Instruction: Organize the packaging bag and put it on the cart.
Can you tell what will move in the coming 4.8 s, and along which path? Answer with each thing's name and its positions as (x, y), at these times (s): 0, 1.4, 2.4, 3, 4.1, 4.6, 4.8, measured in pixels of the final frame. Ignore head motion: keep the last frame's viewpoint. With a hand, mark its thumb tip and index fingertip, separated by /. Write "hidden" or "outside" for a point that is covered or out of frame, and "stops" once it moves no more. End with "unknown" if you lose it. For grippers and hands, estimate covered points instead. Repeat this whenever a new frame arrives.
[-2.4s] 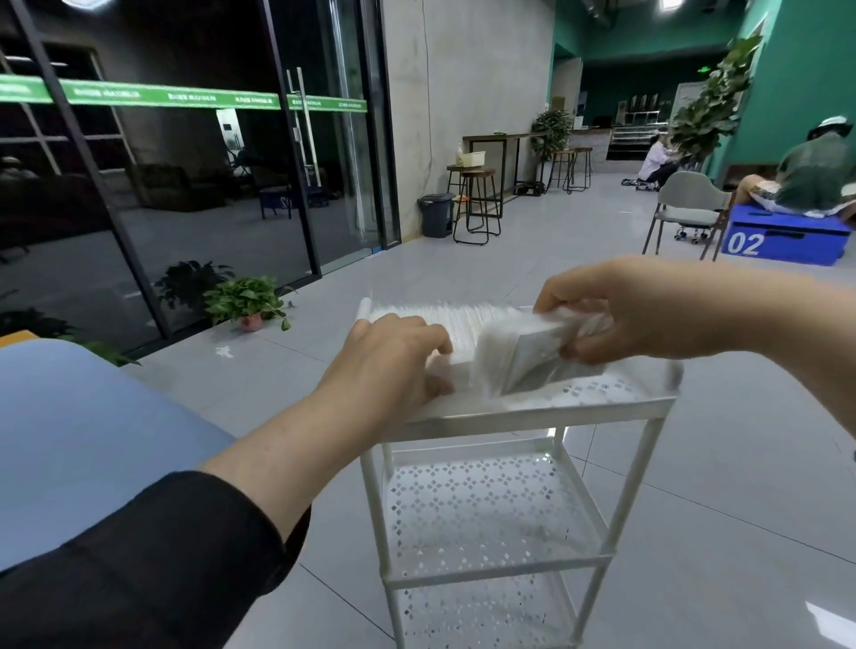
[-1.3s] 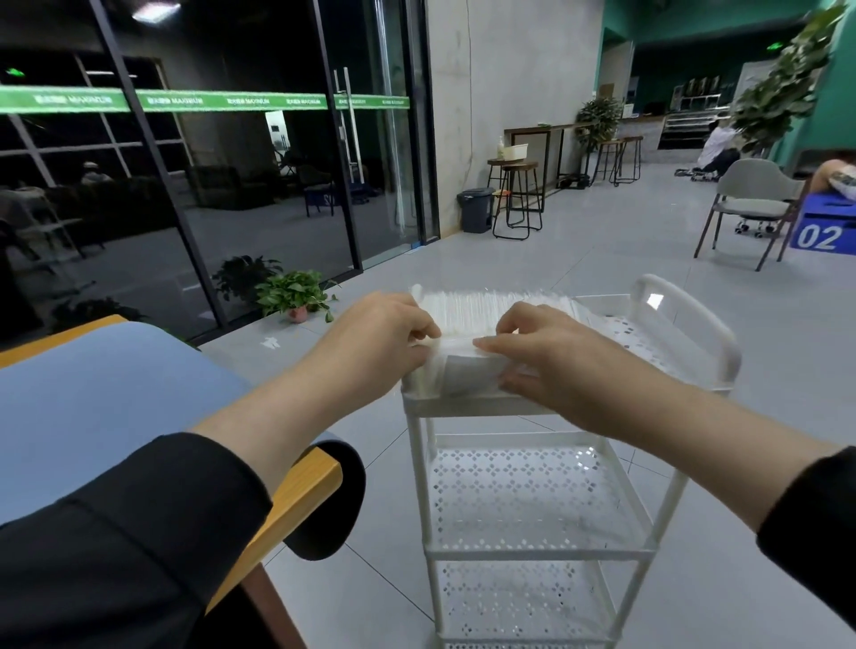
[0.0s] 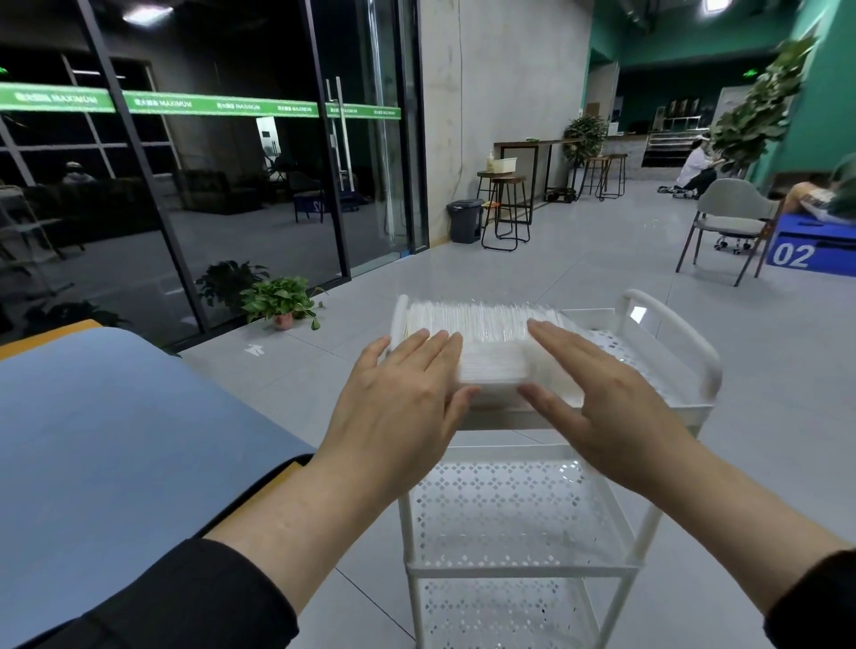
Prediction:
stack of white packets in clear bags: (490, 367) (460, 373) hidden hidden hidden hidden hidden
left hand: (463, 383)/(443, 349) (417, 358)/(402, 316) unknown
right hand: (525, 385)/(528, 317) (490, 370)/(496, 307) unknown

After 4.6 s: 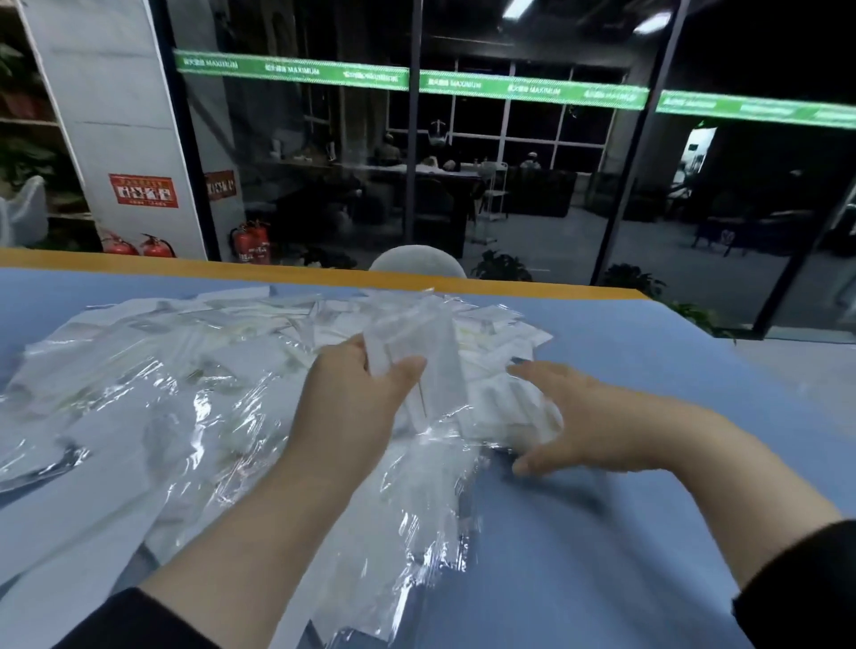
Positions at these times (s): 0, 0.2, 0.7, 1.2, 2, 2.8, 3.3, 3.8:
stack of white packets in clear bags: (417, 364) (400, 346) (388, 333) (375, 337) (372, 337) (438, 357) (440, 361) (460, 409)
left hand: (419, 355)/(417, 358) (402, 338)/(401, 345) (390, 323)/(391, 327) (381, 314)/(376, 361) (360, 294)/(354, 336) (439, 340)/(447, 334) (434, 301)/(400, 293) (455, 418)/(458, 375)
right hand: (511, 469)/(505, 363) (481, 451)/(488, 370) (540, 365)/(545, 389) (514, 354)/(492, 347) (583, 286)/(577, 273) (479, 344)/(473, 317) (455, 378)/(449, 358) (473, 441)/(478, 425)

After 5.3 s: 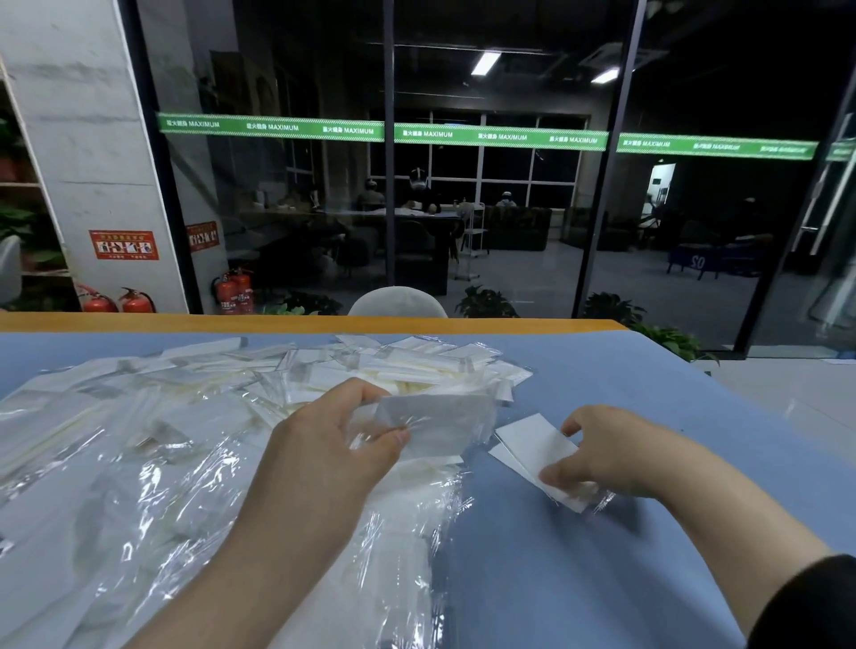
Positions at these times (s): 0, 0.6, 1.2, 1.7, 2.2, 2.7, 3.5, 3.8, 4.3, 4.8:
stack of white packets in clear bags: (428, 422) (401, 404) (438, 453) (430, 463) (442, 438) (224, 337) (232, 357) (237, 362) (227, 359) (170, 343)
pair of white packets in clear bags: (546, 458) (557, 383) hidden hidden hidden hidden hidden hidden hidden hidden
left hand: (407, 428)/(396, 419) (384, 412)/(373, 398) (414, 465)/(427, 439) (394, 399)/(424, 426) (432, 409)/(399, 357) (242, 336)/(235, 344) (247, 359)/(234, 380) (255, 359)/(250, 368) (225, 345)/(223, 351) (177, 335)/(160, 343)
right hand: (542, 473)/(566, 443) (578, 410)/(565, 371) (445, 485)/(451, 382) (453, 473)/(446, 448) (458, 461)/(455, 439) (388, 330)/(399, 307) (422, 334)/(422, 350) (403, 310)/(397, 296) (330, 350)/(356, 343) (323, 450)/(363, 396)

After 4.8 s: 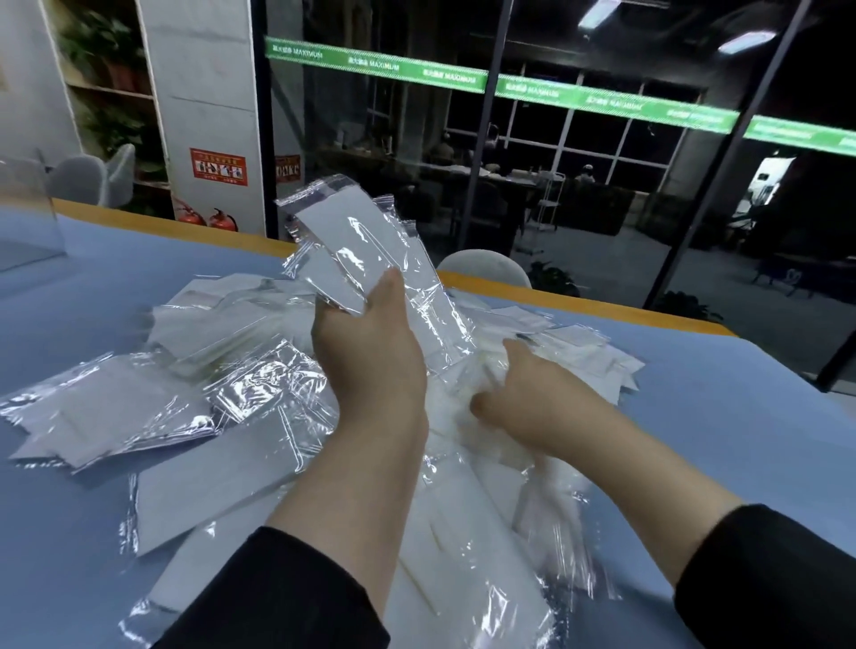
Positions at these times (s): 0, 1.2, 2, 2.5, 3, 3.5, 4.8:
stack of white packets in clear bags: (381, 274) (780, 433) (760, 435) outside outside outside hidden
left hand: (387, 267)/(374, 273) (760, 404)/(736, 391) (803, 438)/(774, 413) (747, 373)/(685, 354) outside outside unknown
right hand: (474, 396)/(504, 354) outside (831, 448)/(807, 412) outside outside outside unknown

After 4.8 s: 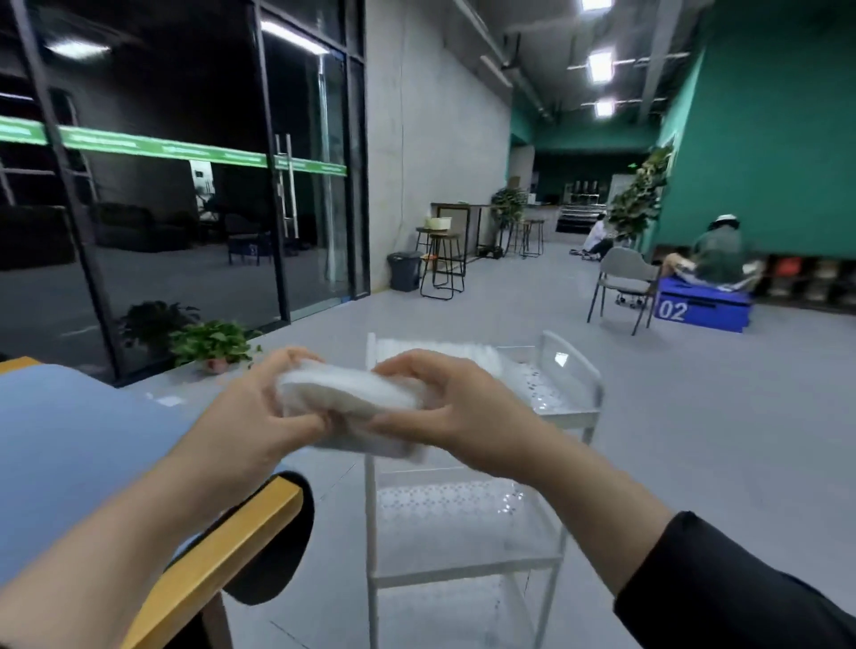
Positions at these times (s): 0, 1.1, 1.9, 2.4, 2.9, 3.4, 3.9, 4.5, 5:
stack of white packets in clear bags: (350, 404) (506, 366) (513, 369) (514, 368) (502, 364) hidden hidden hidden hidden
left hand: (328, 429)/(331, 387) (494, 355)/(487, 340) (503, 344)/(499, 346) (496, 339)/(494, 342) (437, 306)/(443, 295) outside unknown
right hand: (371, 422)/(371, 376) (503, 358)/(521, 368) (514, 339)/(514, 364) (522, 326)/(532, 355) (494, 284)/(491, 302) outside unknown

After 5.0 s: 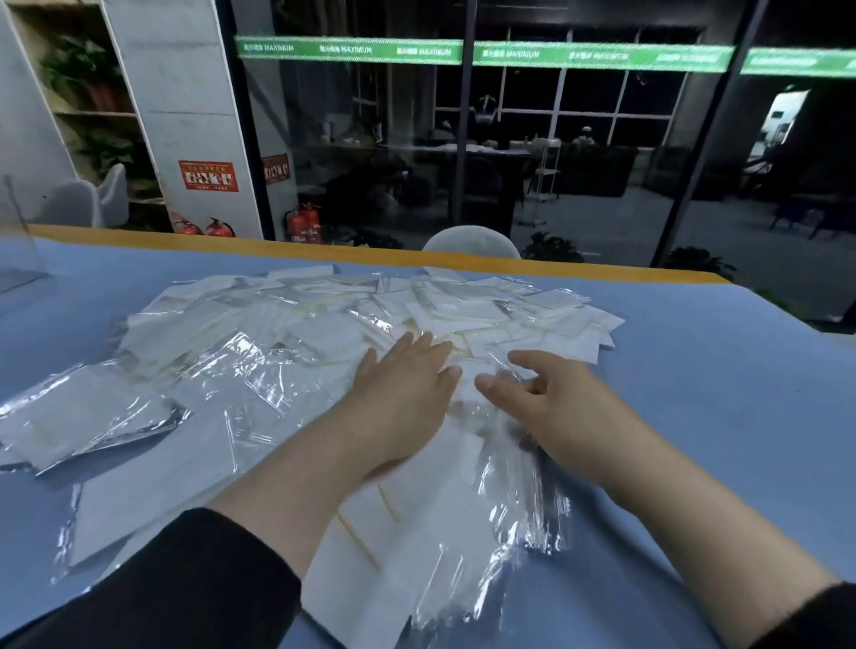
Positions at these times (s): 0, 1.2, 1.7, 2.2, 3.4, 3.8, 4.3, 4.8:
stack of white packets in clear bags: (468, 388) (484, 407) (501, 398) (707, 366) outside hidden hidden hidden
left hand: (455, 360)/(454, 332) (482, 317)/(435, 371) (469, 292)/(472, 335) (523, 287)/(515, 312) (722, 280)/(602, 246) (426, 359)/(428, 342) (277, 522)/(279, 485) (262, 522)/(271, 487)
right hand: (480, 372)/(506, 347) (499, 408)/(516, 363) (511, 401)/(510, 381) (565, 362)/(564, 343) (735, 364)/(744, 346) (459, 405)/(462, 374) (373, 600)/(450, 454) (352, 610)/(405, 510)

